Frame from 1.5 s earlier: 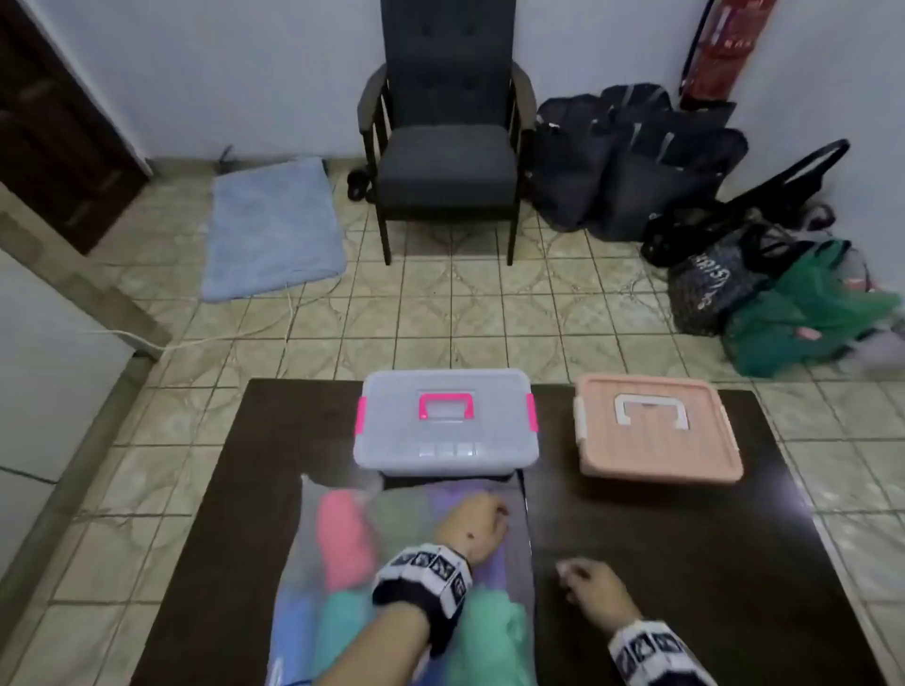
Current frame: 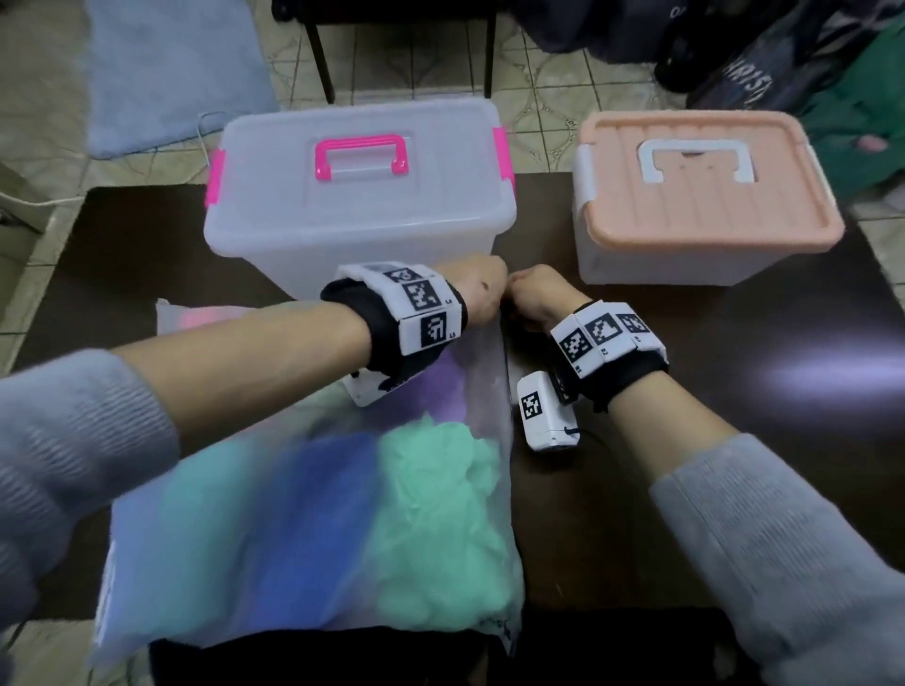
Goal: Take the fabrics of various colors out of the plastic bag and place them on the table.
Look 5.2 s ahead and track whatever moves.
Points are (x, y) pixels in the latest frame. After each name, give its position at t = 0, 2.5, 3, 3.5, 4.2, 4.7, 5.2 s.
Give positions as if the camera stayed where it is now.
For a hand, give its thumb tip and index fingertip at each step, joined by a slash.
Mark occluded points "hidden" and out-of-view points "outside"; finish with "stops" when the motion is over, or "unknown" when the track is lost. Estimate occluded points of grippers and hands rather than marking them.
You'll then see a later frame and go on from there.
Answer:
translucent plastic zip bag: (311, 474) (344, 477) (348, 490) (335, 483) (424, 455) (526, 434) (529, 442)
brown fabric roll: hidden hidden hidden (502, 397) (502, 397) (502, 397) (707, 374)
left hand: (482, 287)/(476, 296) (539, 334)/(533, 343) (535, 335)/(518, 363) (441, 347)/(469, 368) (474, 257)/(570, 307) (630, 272)/(679, 297) (621, 279)/(682, 311)
right hand: (495, 286)/(494, 306) (522, 473)/(522, 482) (532, 624)/(538, 629) (528, 469)/(534, 494) (630, 451)/(639, 463) (746, 446)/(753, 457) (662, 384)/(680, 325)

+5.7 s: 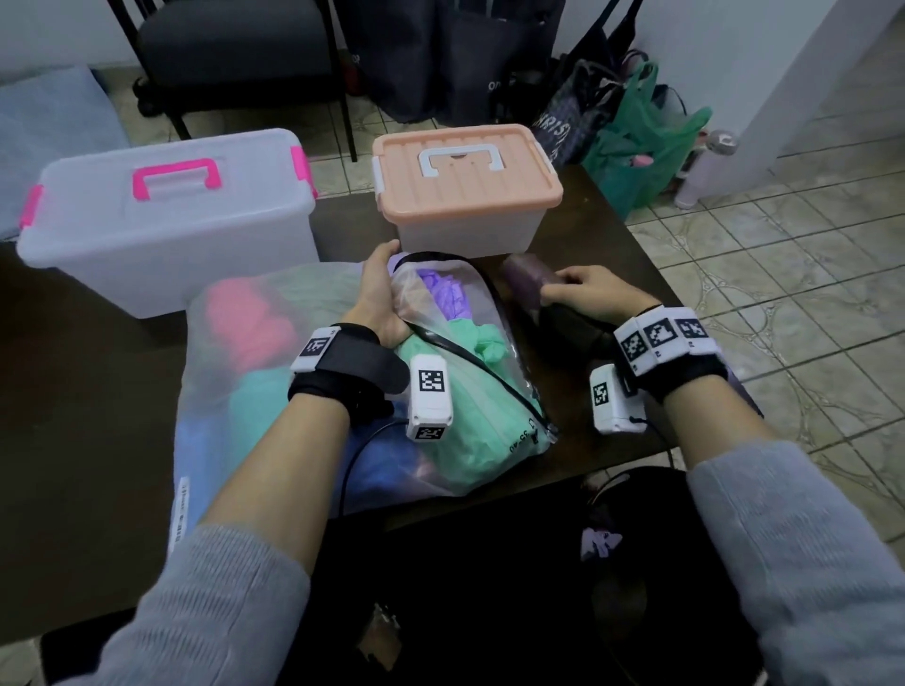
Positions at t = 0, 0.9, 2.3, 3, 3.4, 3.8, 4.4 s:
brown fabric roll: (540, 294) (601, 250) (625, 266) stops
purple fabric roll: (444, 294) (444, 294) (462, 271) (594, 249) (558, 271) (559, 277) (572, 306)
left hand: (406, 241)/(450, 255) (406, 248)/(447, 263) (399, 263)/(418, 273) (406, 263)/(422, 267) (406, 263)/(423, 269) (407, 270)/(424, 275) (429, 305)/(425, 312)
right hand: (536, 296)/(540, 288) (586, 266)/(624, 238) (466, 277)/(480, 283) (604, 274)/(638, 245) (564, 308)/(599, 269) (553, 298)/(593, 256) (493, 288)/(487, 337)

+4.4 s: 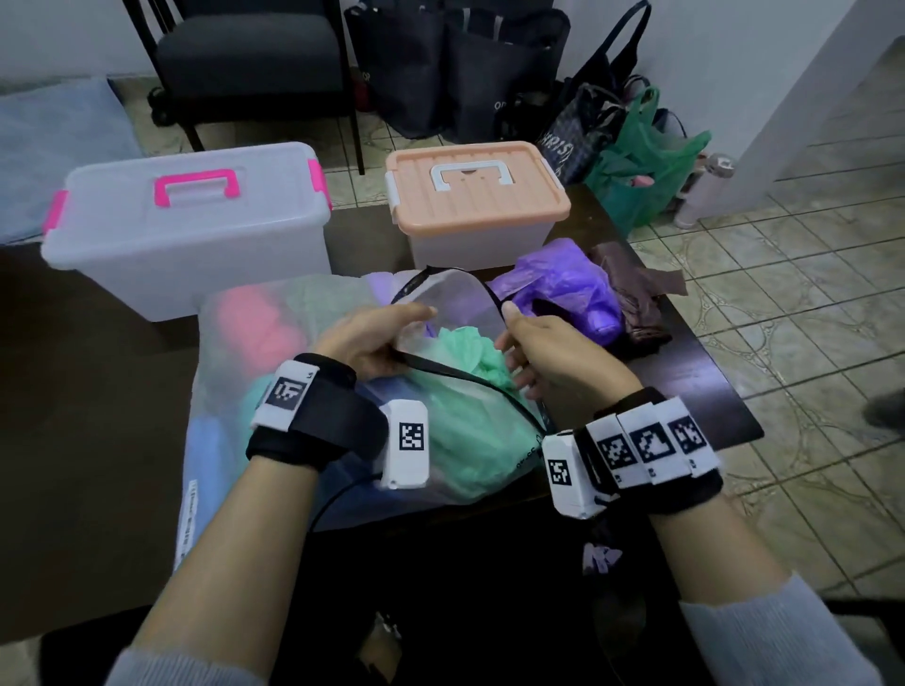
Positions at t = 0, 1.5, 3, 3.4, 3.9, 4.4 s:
mint green fabric roll: (478, 403) (532, 329) (704, 412) stops
mint green fabric roll: hidden (491, 431) (491, 431) (497, 410) (496, 387) (643, 353)
left hand: (439, 315)/(435, 322) (403, 308)/(407, 312) (388, 314)/(403, 313) (390, 312)/(406, 317) (394, 314)/(406, 311) (389, 316)/(408, 309)
right hand: (503, 300)/(496, 347) (510, 307)/(512, 300) (603, 296)/(641, 281) (477, 394)/(495, 400) (477, 391)/(491, 375) (617, 321)/(661, 296)

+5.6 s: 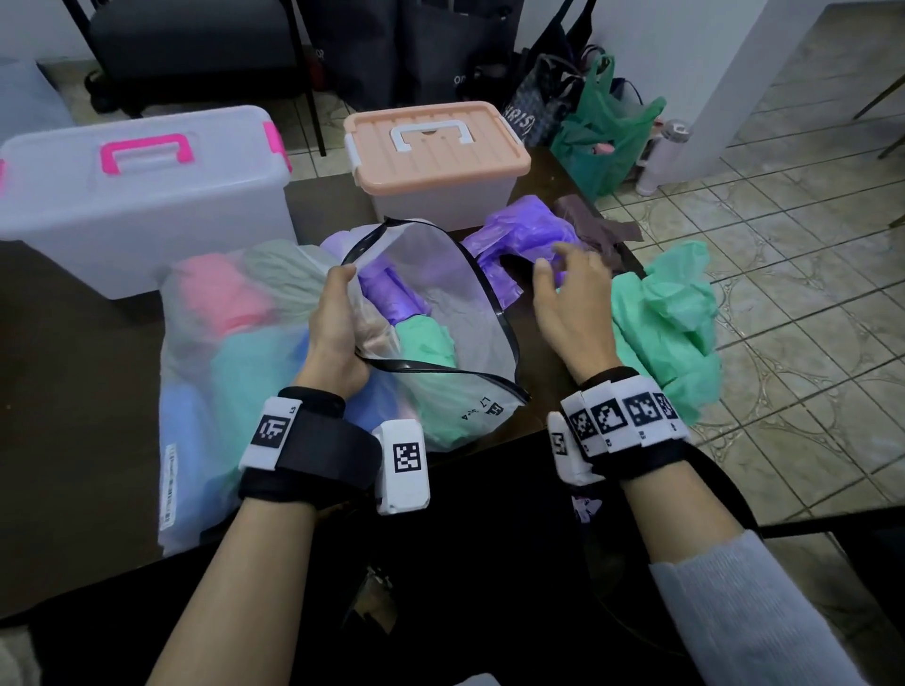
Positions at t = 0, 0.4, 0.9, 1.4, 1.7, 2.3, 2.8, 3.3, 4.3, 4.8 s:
translucent plastic zip bag: (325, 368) (320, 369) (321, 367) (319, 367) (320, 369) (324, 370) (321, 370) (312, 363) stops
mint green fabric roll: (431, 368) (430, 366) (436, 361) (453, 326) (550, 252) (572, 321) (571, 330) (550, 347) stops
purple fabric roll: (392, 291) (392, 291) (392, 291) (392, 291) (392, 291) (392, 291) (392, 291) (392, 291) (397, 291) (492, 268)
left hand: (362, 261)/(380, 272) (358, 269)/(376, 288) (352, 269)/(367, 291) (352, 268)/(365, 291) (353, 266)/(368, 284) (353, 267)/(360, 291) (352, 267)/(359, 293) (330, 249)/(348, 262) (319, 259)/(355, 266) (317, 260)/(342, 278)
right hand: (543, 259)/(550, 248) (405, 362)/(425, 348) (407, 360)/(424, 349) (431, 330)/(432, 316) (519, 236)/(518, 225) (555, 343)/(584, 289) (545, 324)/(582, 296) (415, 264)/(416, 256) (379, 268)/(405, 281) (484, 252)/(495, 267)

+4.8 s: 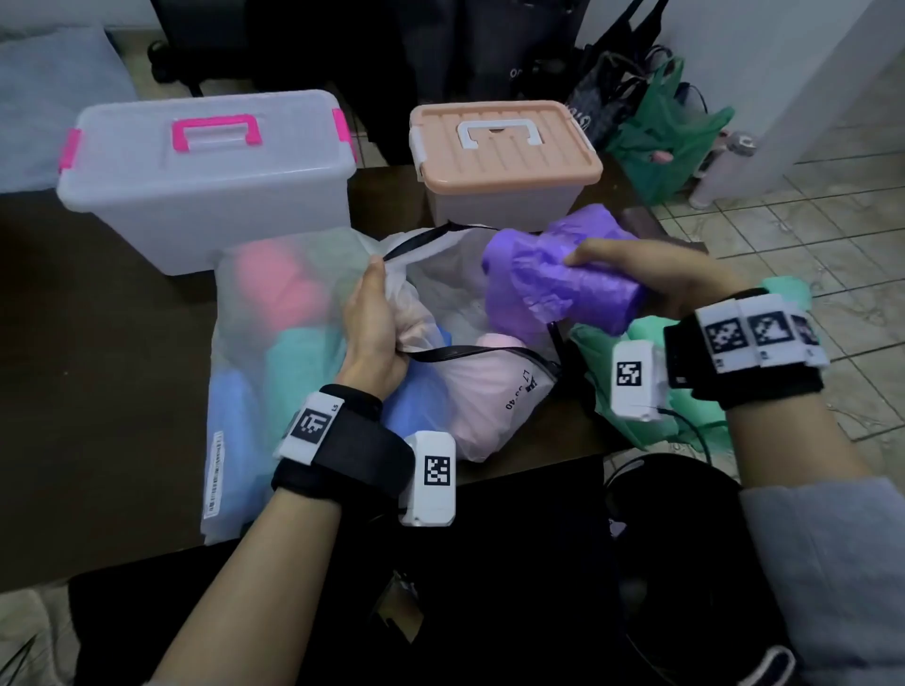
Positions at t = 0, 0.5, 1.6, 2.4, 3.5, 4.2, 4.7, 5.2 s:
translucent plastic zip bag: (361, 361) (363, 358) (369, 359) (371, 358) (388, 347) (395, 358) (446, 331) (495, 279)
purple fabric roll: (559, 283) (591, 223) (565, 255) (566, 265) stops
pale pink fabric roll: (488, 389) (488, 389) (488, 389) (488, 389) (488, 389) (495, 418) (538, 405) hidden
blue fabric roll: (420, 396) (420, 396) (420, 396) (420, 396) (420, 396) (433, 398) (502, 435) (592, 457)
left hand: (379, 258)/(403, 280) (379, 257)/(403, 281) (375, 257)/(401, 272) (389, 262)/(393, 290) (226, 363)/(209, 390) (242, 311)/(234, 345) (371, 178)/(372, 224) (427, 62)/(412, 124)
right hand: (555, 266)/(558, 280) (588, 232)/(623, 230) (574, 290)/(599, 267) (568, 308)/(594, 276) (607, 323)/(615, 291) (603, 336)/(644, 317) stops

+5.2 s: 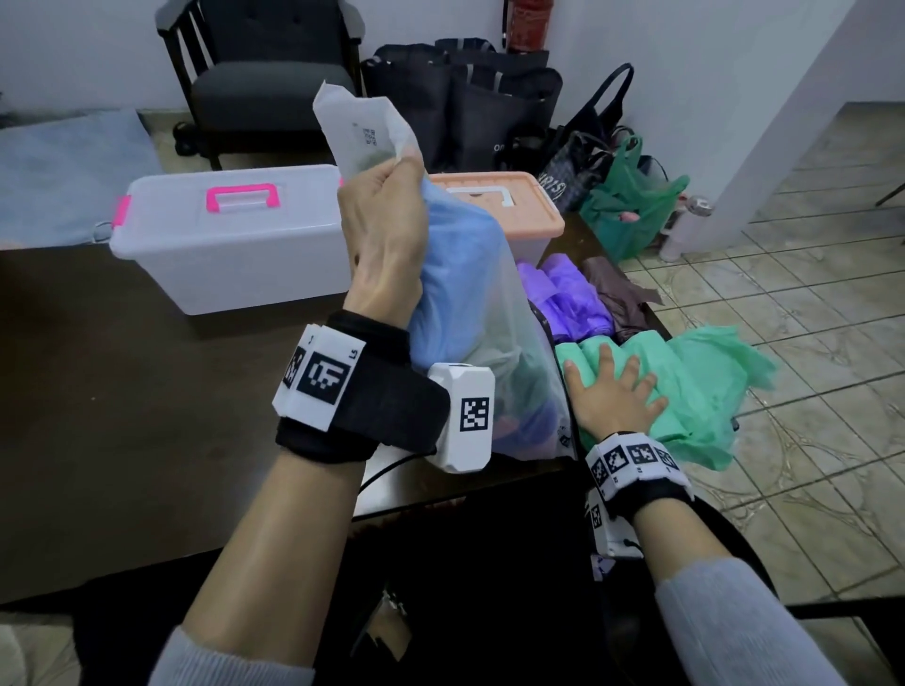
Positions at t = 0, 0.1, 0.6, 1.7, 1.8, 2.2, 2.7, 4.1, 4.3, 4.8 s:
translucent plastic zip bag: (467, 304) (469, 300) (411, 324) (336, 393) (336, 393) (330, 394) (318, 400) (307, 398) stops
pale pink fabric roll: hidden hidden hidden (510, 391) (510, 391) (506, 395) (495, 377) (538, 370) stops
blue fabric roll: (534, 424) (537, 423) (501, 420) (471, 405) (471, 405) (471, 405) (471, 405) (471, 405) (444, 390) (439, 385)
left hand: (413, 151)/(402, 192) (417, 144)/(409, 185) (303, 162)/(318, 195) (446, 260)/(429, 299) (522, 285)/(482, 301) (468, 349)/(467, 353) (404, 320)/(419, 333) (395, 336)/(394, 358) (395, 335)/(395, 354) (396, 343)/(401, 364)
right hand: (570, 362)/(607, 346) (570, 362)/(607, 347) (570, 362)/(607, 347) (563, 326)/(575, 328) (554, 339)/(562, 346) (492, 386)/(508, 399) (481, 367)/(503, 357) (474, 335)/(503, 384) (446, 353)/(479, 374) (410, 392)/(454, 387)

